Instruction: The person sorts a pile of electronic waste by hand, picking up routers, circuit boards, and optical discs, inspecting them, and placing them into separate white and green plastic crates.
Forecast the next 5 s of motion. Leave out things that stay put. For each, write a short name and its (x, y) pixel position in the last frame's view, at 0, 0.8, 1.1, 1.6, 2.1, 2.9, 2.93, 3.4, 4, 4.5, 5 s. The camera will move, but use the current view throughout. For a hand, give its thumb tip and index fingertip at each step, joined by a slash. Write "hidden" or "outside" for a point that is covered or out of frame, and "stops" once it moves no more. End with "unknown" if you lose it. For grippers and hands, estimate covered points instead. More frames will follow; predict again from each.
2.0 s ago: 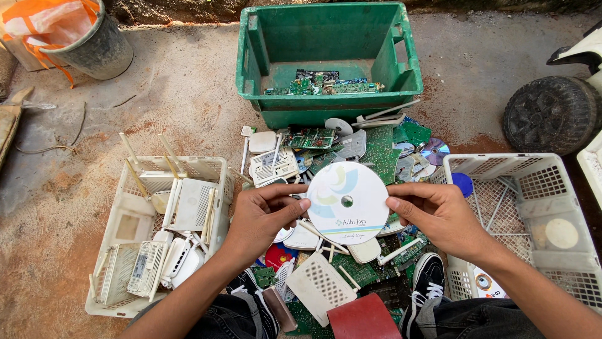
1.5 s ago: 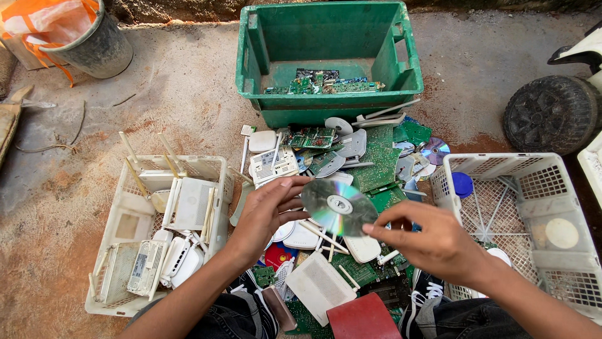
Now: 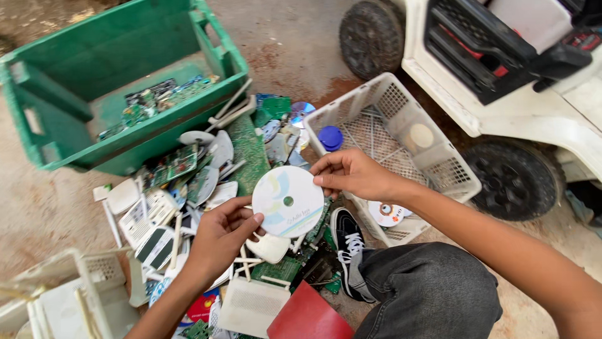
white CD with pastel printed label: (288, 201) (379, 218) (386, 211) stops
white two-antenna router with dark-striped underside: (156, 249) (156, 249) (156, 249) (156, 249) (156, 249) (156, 249) (156, 249) (161, 240) (138, 288) (155, 300) (171, 268)
left hand: (260, 217)/(263, 200) (364, 217)/(369, 218) (317, 225)/(324, 225) (220, 303)/(232, 301) (187, 302)/(182, 300) (185, 252)/(168, 237) (186, 252)/(169, 238) (166, 243)/(158, 240) (131, 307)/(135, 296) (153, 324)/(3, 311) (96, 282)/(130, 247)
right hand: (315, 181)/(310, 178) (388, 201)/(385, 202) (370, 186)/(365, 186) (261, 245)/(258, 238) (259, 243)/(259, 239) (280, 215)/(282, 212) (280, 214)/(281, 212) (277, 217)/(278, 213) (241, 213)/(232, 211) (228, 236)/(216, 229) (225, 225)/(217, 216)

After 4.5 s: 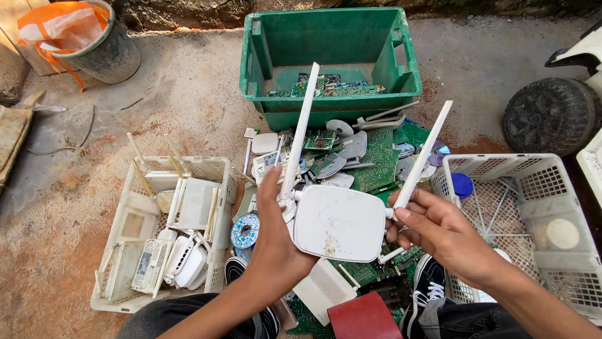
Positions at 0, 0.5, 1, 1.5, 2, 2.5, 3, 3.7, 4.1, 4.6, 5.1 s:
white two-antenna router with dark-striped underside: (340, 223) (338, 209) (327, 220) (328, 218) (333, 213) (326, 198) (327, 207) (325, 197) (325, 178) (329, 195) (310, 212)
left hand: (335, 237)/(274, 172) (295, 189)/(311, 180) (284, 188)/(297, 189) (285, 191)/(299, 195) (291, 195)/(300, 193) (277, 176)/(300, 168) (299, 206)/(299, 169) (294, 193)/(297, 172) (298, 202)/(290, 165) (299, 218)/(304, 183) (283, 196)/(287, 168)
right hand: (400, 211)/(385, 203) (389, 204)/(380, 194) (377, 215)/(369, 206) (376, 210)/(368, 201) (379, 206)/(371, 198) (374, 202)/(367, 198) (387, 205)/(370, 202) (390, 194)/(375, 185) (380, 189)/(361, 186) (395, 181)/(375, 173) (371, 212)/(362, 202)

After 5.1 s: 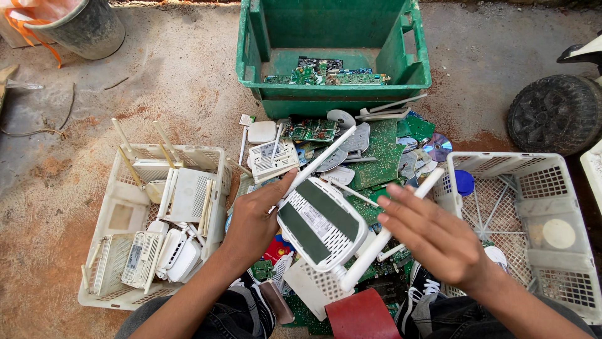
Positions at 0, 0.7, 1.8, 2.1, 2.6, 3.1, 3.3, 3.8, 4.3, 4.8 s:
white two-antenna router with dark-striped underside: (322, 222) (323, 197) (297, 152) (228, 170) (196, 235) (196, 252) (189, 253) stops
left hand: (288, 199)/(294, 171) (300, 186)/(293, 222) (259, 203)/(255, 166) (199, 216)/(195, 191) (182, 266)/(181, 267) (190, 280)/(187, 279) (186, 269)/(188, 273) (240, 213)/(248, 206) (361, 248)/(359, 243) (386, 198)/(376, 200)
right hand: (390, 226)/(381, 216) (370, 215)/(358, 227) (346, 195)/(334, 162) (275, 188)/(266, 167) (203, 207)/(206, 217) (195, 237)/(201, 229) (196, 233)/(204, 224) (324, 227)/(323, 226) (418, 227)/(414, 230) (412, 224)/(415, 225)

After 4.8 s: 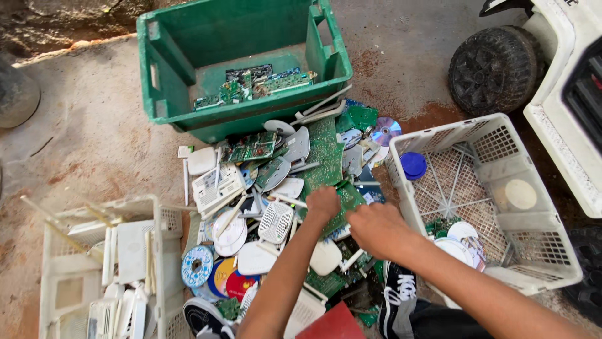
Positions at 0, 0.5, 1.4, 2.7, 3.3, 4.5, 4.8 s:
large angular circuit board, green and tan: (323, 158) (322, 161) (305, 281) (259, 278) (243, 288) (248, 266) (245, 272)
left hand: (338, 198)/(330, 202) (339, 189)/(339, 195) (237, 296)/(226, 328) (181, 294)/(153, 326) (163, 278)/(154, 313) (157, 262)/(170, 296) (154, 277)/(151, 308)
right hand: (353, 228)/(358, 228) (363, 203)/(365, 202) (364, 224)/(374, 237) (362, 237)/(358, 242) (357, 288)/(383, 300) (342, 256)/(325, 196) (346, 246)/(321, 198)

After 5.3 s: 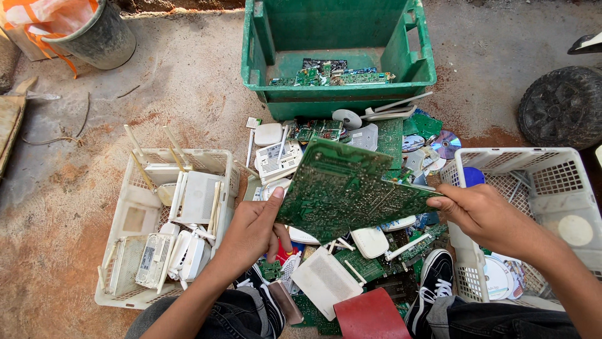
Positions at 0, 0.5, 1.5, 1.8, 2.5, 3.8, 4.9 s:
large angular circuit board, green and tan: (348, 195) (355, 197) (364, 183) (363, 182) (360, 183) (341, 257) (308, 68)
left hand: (284, 190)/(279, 250) (278, 183)/(272, 214) (338, 259)/(333, 271) (341, 265)/(333, 280) (342, 270)/(326, 288) (305, 212)/(319, 195) (280, 143)/(278, 127)
right hand: (435, 206)/(428, 196) (443, 202)/(463, 231) (475, 200)/(487, 231) (475, 199)/(492, 230) (469, 197)/(491, 226) (412, 216)/(389, 203) (325, 79)/(331, 87)

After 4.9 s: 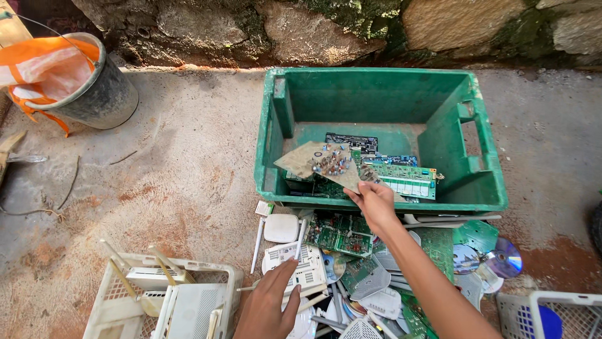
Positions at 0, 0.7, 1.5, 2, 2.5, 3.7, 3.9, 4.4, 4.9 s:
white CD-R marked Best Quality: outside outside outside outside outside (292, 324) (294, 338) outside hidden
left hand: (298, 289)/(297, 261) (294, 295)/(297, 277) outside outside outside (313, 320)/(292, 309) (315, 336)/(295, 323) outside outside
right hand: (357, 183)/(365, 199) (330, 185)/(336, 188) outside outside outside outside outside outside outside

